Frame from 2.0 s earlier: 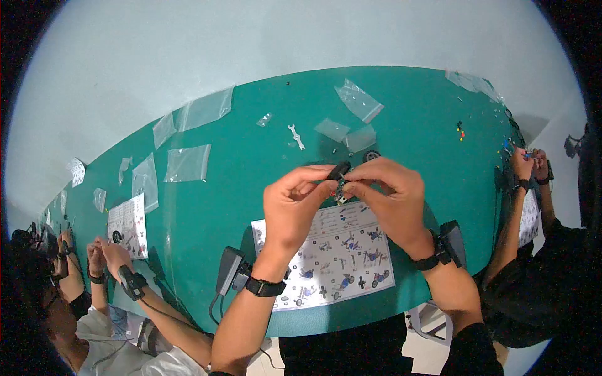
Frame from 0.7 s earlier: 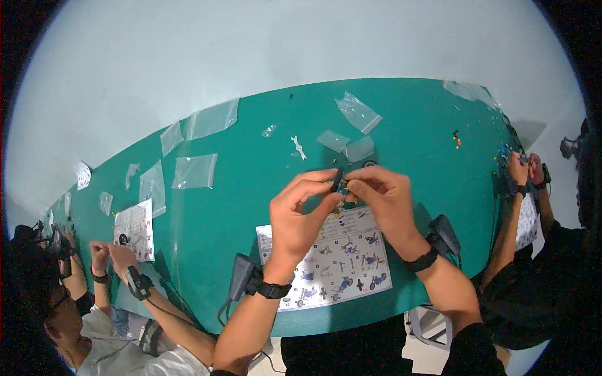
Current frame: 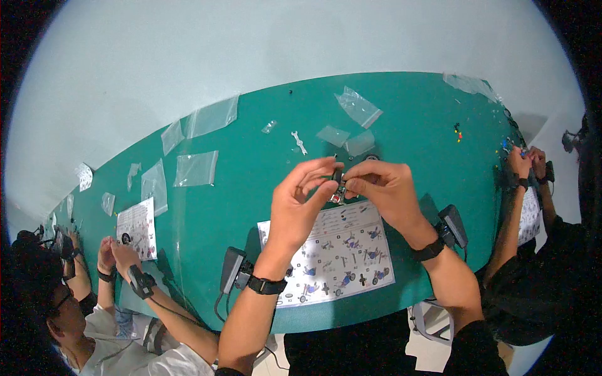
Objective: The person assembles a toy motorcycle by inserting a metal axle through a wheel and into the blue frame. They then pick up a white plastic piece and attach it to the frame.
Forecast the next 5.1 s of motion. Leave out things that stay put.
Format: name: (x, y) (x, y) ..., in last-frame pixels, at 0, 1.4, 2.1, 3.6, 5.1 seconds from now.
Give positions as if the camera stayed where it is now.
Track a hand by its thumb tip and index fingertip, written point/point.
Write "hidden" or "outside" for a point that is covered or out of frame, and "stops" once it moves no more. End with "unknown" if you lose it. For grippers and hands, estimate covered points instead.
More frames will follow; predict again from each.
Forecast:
left hand: (336, 193)/(330, 159) (336, 187)/(331, 162) (337, 183)/(337, 163) (339, 196)/(338, 169) (339, 199)/(336, 172)

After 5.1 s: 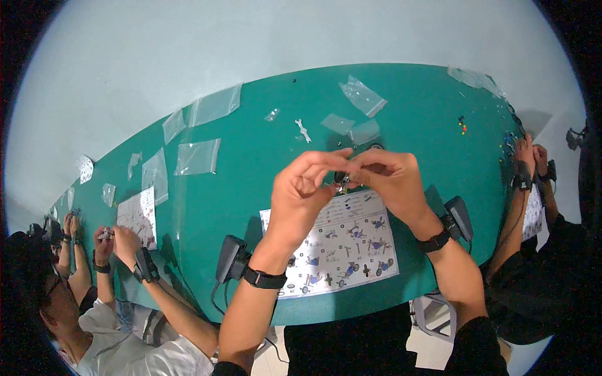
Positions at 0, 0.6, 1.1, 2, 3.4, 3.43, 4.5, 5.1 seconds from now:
toy motorcycle assembly with blue frame and black wheel: (342, 183) (344, 172) (349, 172) (352, 196) (351, 186) (351, 187) (357, 192) (357, 191)
left hand: (345, 186)/(342, 158) (344, 185)/(335, 147) (349, 187)/(343, 155) (345, 189)/(343, 172) (344, 181)/(334, 155) (345, 182)/(335, 156) (335, 179)/(344, 153) (340, 176)/(348, 152)
right hand: (352, 175)/(349, 170) (354, 175)/(352, 170) (359, 175)/(357, 167) (365, 187)/(358, 180) (355, 169)/(353, 157) (355, 169)/(353, 157) (353, 168)/(353, 162) (356, 166)/(358, 158)

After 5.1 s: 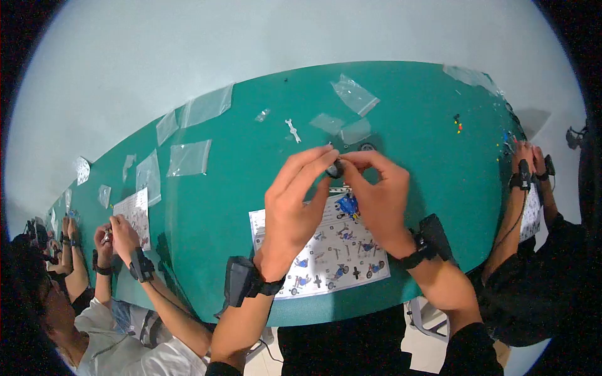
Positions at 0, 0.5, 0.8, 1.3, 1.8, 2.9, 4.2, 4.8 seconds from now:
left hand: (327, 177)/(333, 153) (330, 181)/(335, 158) (320, 174)/(324, 153) (337, 196)/(351, 169) (322, 176)/(320, 166) (328, 172)/(322, 157) (327, 181)/(327, 148) (331, 185)/(328, 150)

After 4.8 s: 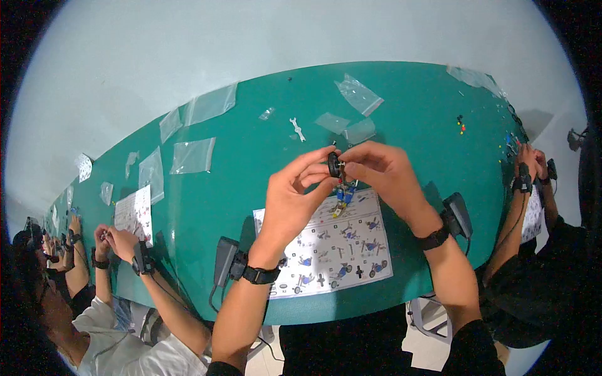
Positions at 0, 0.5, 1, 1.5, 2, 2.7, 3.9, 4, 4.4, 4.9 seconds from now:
toy motorcycle assembly with blue frame and black wheel: (342, 186) (344, 197) (347, 194) (347, 191) (346, 192) (330, 185) (351, 198) (351, 196) (346, 196) (336, 196)
left hand: (336, 183)/(334, 149) (336, 192)/(342, 165) (331, 193)/(336, 164) (332, 184)/(342, 161) (333, 178)/(335, 153) (326, 171)/(318, 151) (341, 185)/(342, 162) (339, 178)/(334, 159) (324, 175)/(325, 166) (323, 178)/(325, 172)
right hand: (347, 169)/(342, 161) (352, 186)/(349, 179) (353, 179)/(351, 172) (350, 171)/(350, 164) (350, 175)/(348, 170) (336, 174)/(337, 156) (344, 168)/(338, 165) (344, 167)/(339, 163) (343, 170)/(342, 164) (335, 172)/(331, 160)

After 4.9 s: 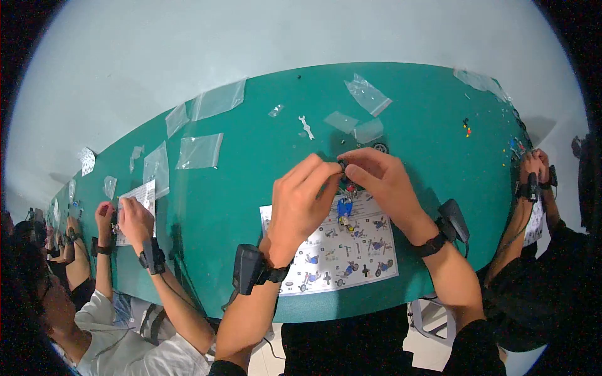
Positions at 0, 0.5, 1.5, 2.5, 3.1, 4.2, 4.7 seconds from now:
right hand: (345, 171)/(341, 158) (342, 183)/(343, 153) (342, 189)/(339, 161) (349, 179)/(342, 158) (346, 186)/(336, 156) (349, 184)/(343, 159) (348, 189)/(342, 161)

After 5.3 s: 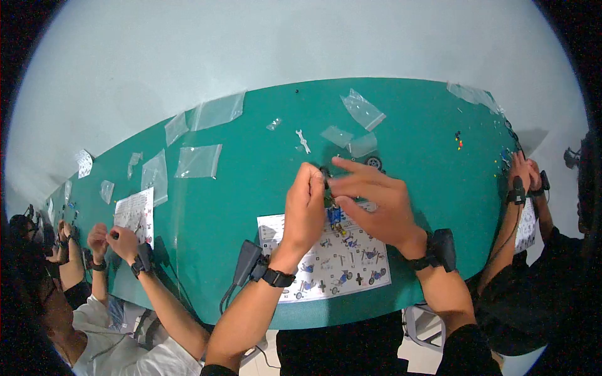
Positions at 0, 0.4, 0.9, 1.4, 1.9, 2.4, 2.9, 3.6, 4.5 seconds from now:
left hand: (319, 172)/(318, 182) (318, 174)/(318, 183) (322, 175)/(319, 183) (322, 176)/(320, 182) (330, 180)/(328, 183) (331, 179)/(329, 186) (318, 171)/(323, 184) (314, 166)/(320, 182) (329, 176)/(330, 175)
right hand: (340, 205)/(334, 181) (339, 203)/(333, 185) (338, 201)/(331, 171) (337, 196)/(333, 169) (339, 192)/(335, 166) (338, 195)/(334, 173) (337, 204)/(331, 179) (337, 190)/(337, 177) (346, 183)/(343, 167)

